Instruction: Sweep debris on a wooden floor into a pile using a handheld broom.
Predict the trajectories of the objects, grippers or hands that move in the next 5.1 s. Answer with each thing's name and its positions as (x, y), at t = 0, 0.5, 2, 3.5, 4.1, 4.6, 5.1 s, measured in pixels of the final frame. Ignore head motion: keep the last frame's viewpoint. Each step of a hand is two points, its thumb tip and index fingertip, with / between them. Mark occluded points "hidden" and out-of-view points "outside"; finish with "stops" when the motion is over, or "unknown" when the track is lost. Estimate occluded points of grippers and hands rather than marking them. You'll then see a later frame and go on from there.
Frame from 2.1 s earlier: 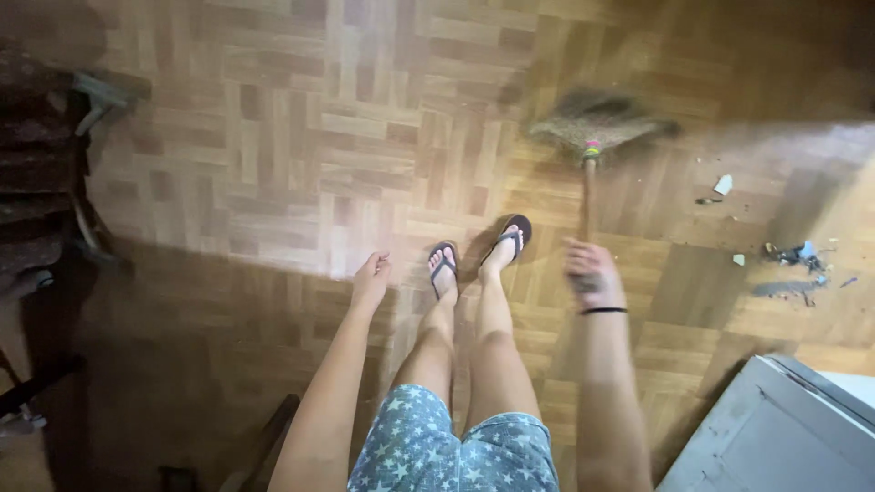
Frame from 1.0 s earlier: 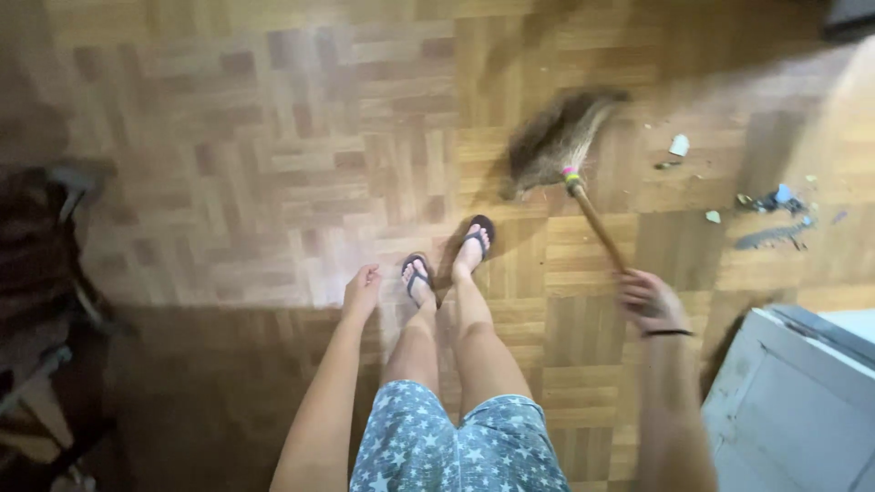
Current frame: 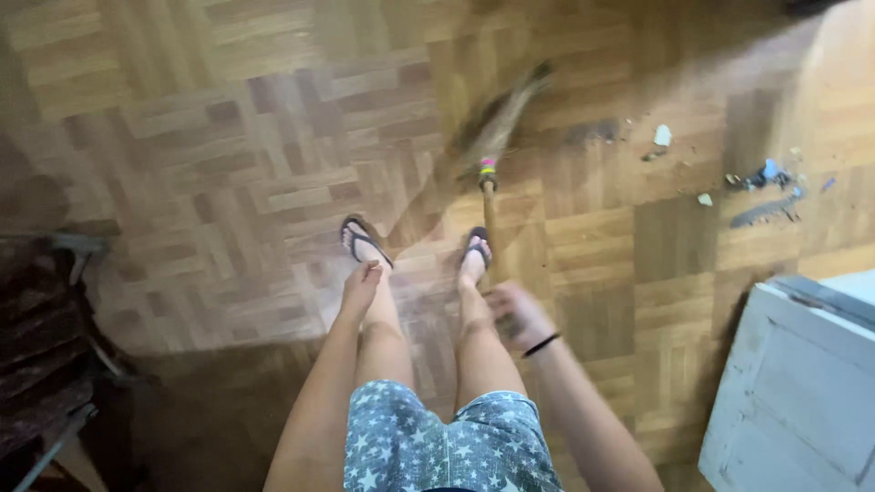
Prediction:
straw broom with wooden handle: (488, 178) (266, 202) (81, 230) (337, 143) (597, 83) (590, 74) outside
left hand: (380, 268)/(378, 262) (241, 275)/(242, 267) (223, 295)/(227, 292) (278, 192)/(275, 185) (384, 111)/(381, 102) (367, 82)/(367, 75) (231, 16)/(232, 14)
right hand: (494, 287)/(488, 291) (226, 324)/(226, 333) (130, 244)/(132, 246) (427, 158)/(418, 168) (517, 194)/(515, 200) (495, 150)/(498, 165) outside

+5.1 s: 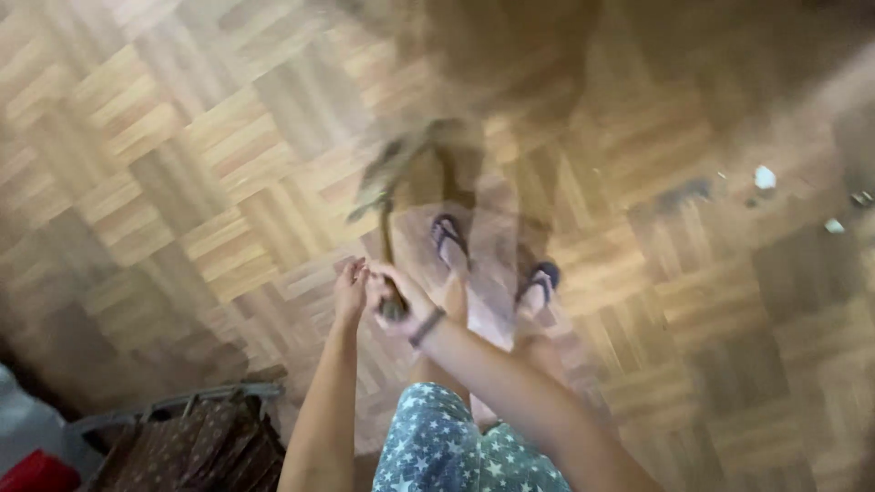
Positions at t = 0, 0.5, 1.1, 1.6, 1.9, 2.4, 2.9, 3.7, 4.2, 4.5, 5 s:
straw broom with wooden handle: (384, 208) (306, 118) (454, 99) (374, 109) (607, 147) (469, 73) (622, 108) outside outside outside outside
left hand: (365, 267)/(362, 259) (328, 266)/(325, 260) (342, 209)/(341, 202) (342, 242)/(340, 237) (357, 217)/(353, 211) (410, 178)/(420, 180) (449, 156)/(443, 152) (372, 90)/(367, 88) (304, 63)/(300, 64) (324, 62)/(320, 63) outside
right hand: (378, 268)/(381, 276) (342, 106)/(352, 104) (450, 214)/(444, 202) (455, 185)/(467, 193) (671, 232)/(653, 229) (430, 173)/(434, 178) (722, 181)/(716, 178) (407, 39)/(413, 45) outside outside outside

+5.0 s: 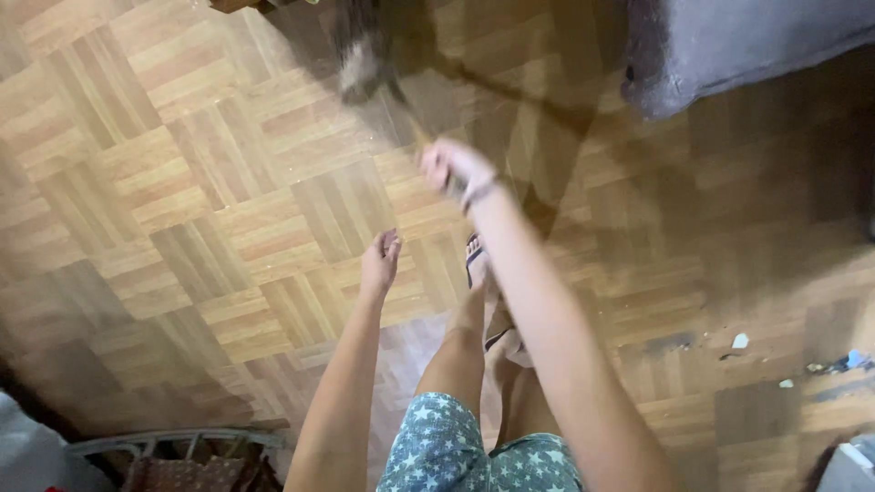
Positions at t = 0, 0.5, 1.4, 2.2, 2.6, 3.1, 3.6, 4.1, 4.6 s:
straw broom with wooden handle: (387, 78) (623, 163) (696, 280) (823, 234) outside outside outside outside outside
left hand: (397, 240)/(391, 234) (409, 258)/(404, 250) (557, 265)/(553, 253) (667, 267)/(666, 255) (666, 252)/(667, 238) (812, 227)/(801, 210) (741, 182)/(735, 169) (800, 187)/(792, 170) (749, 173)/(743, 160)
right hand: (428, 147)/(422, 154) (657, 292)/(631, 287) (718, 393)/(706, 390) (779, 316)/(768, 319) (823, 452)/(817, 454) (812, 239)/(810, 249) (860, 300)/(863, 310) outside outside

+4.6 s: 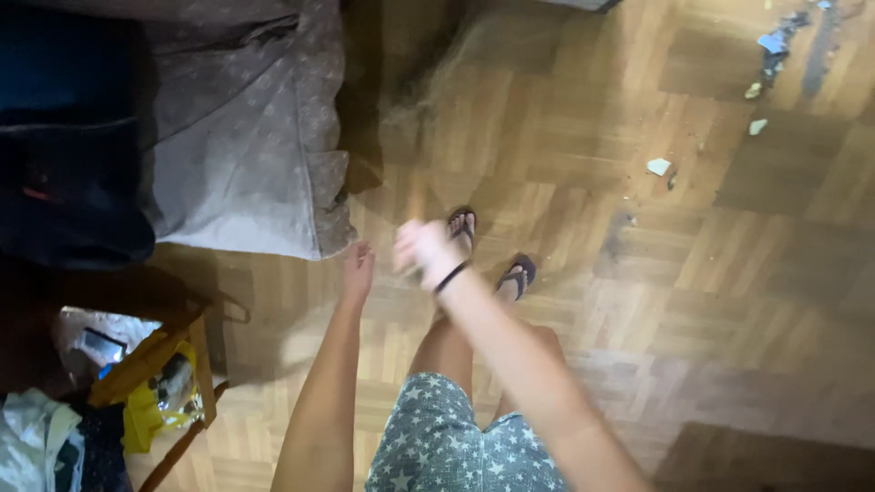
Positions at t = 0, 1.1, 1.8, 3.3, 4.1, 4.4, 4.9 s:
straw broom with wooden handle: (421, 116) (451, 184) (719, 173) (860, 166) (634, 354) (777, 185) (797, 304)
left hand: (372, 250)/(367, 241) (464, 232)/(455, 217) (525, 251)/(515, 236) (624, 247)/(618, 230) (634, 216)/(630, 198) (615, 188)/(608, 176) (636, 170)/(631, 153)
right hand: (410, 231)/(401, 238) (493, 268)/(503, 273) (663, 319)/(664, 330) (746, 296)/(741, 303) (619, 315)/(615, 321) (694, 156)/(692, 164) (656, 343)/(657, 349)

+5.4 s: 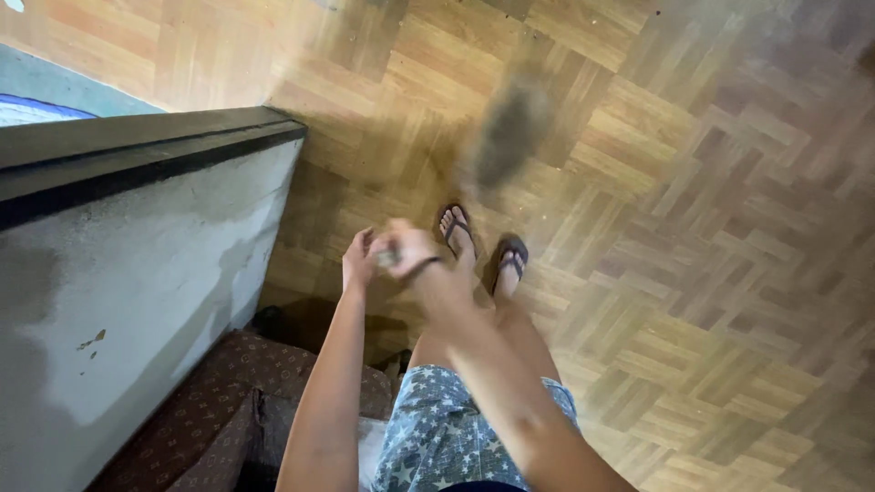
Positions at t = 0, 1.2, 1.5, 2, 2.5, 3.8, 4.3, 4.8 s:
straw broom with wooden handle: (472, 178) (635, 87) outside outside (633, 26) outside outside outside
left hand: (380, 241)/(370, 228) (437, 166)/(426, 154) (458, 141)/(440, 125) (525, 109)/(515, 90) (545, 92)/(531, 76) (332, 87)/(314, 80) (324, 59)/(307, 51) (333, 97)/(315, 88)
right hand: (389, 222)/(390, 229) (515, 157)/(507, 175) (513, 131)/(530, 136) (814, 152)/(817, 156) (570, 147)/(567, 162) (365, 37)/(376, 39) outside (357, 115)/(364, 121)

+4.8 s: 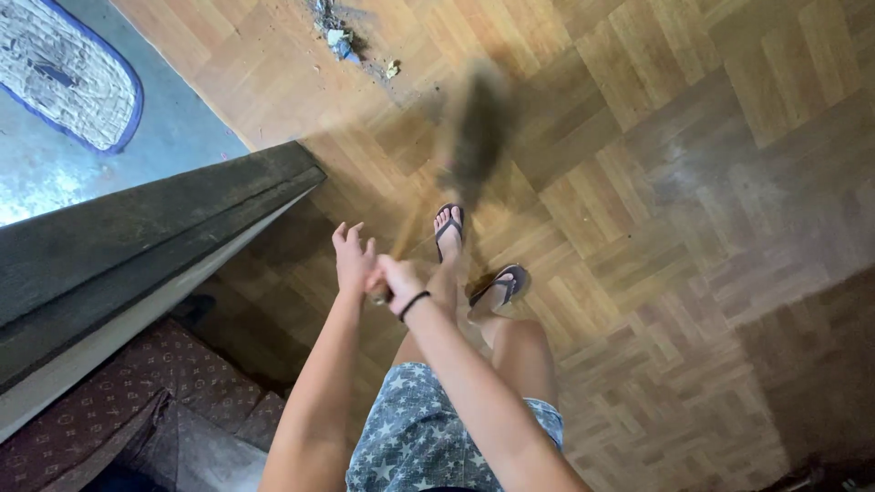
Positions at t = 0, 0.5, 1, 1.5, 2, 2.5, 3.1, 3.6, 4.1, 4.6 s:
straw broom with wooden handle: (446, 180) (579, 120) (700, 201) (551, 87) (553, 159) (450, 349) (463, 201) (425, 297) (303, 143) (255, 115)
left hand: (372, 240)/(360, 223) (384, 229)/(371, 213) (479, 233)/(464, 221) (473, 292)/(457, 283) (470, 315)/(453, 307) (460, 393)/(446, 387) (472, 373)/(458, 369) (447, 329)/(430, 323) (388, 291)/(373, 287) (343, 245)/(327, 238)
right hand: (383, 257)/(387, 267) (613, 300)/(618, 311) (676, 212)/(673, 217) (613, 214)/(626, 231) (607, 250)/(619, 255) (563, 383)/(574, 383) (570, 255)/(578, 261) (500, 274)/(507, 268) (434, 244)/(441, 245) (373, 210)/(377, 213)

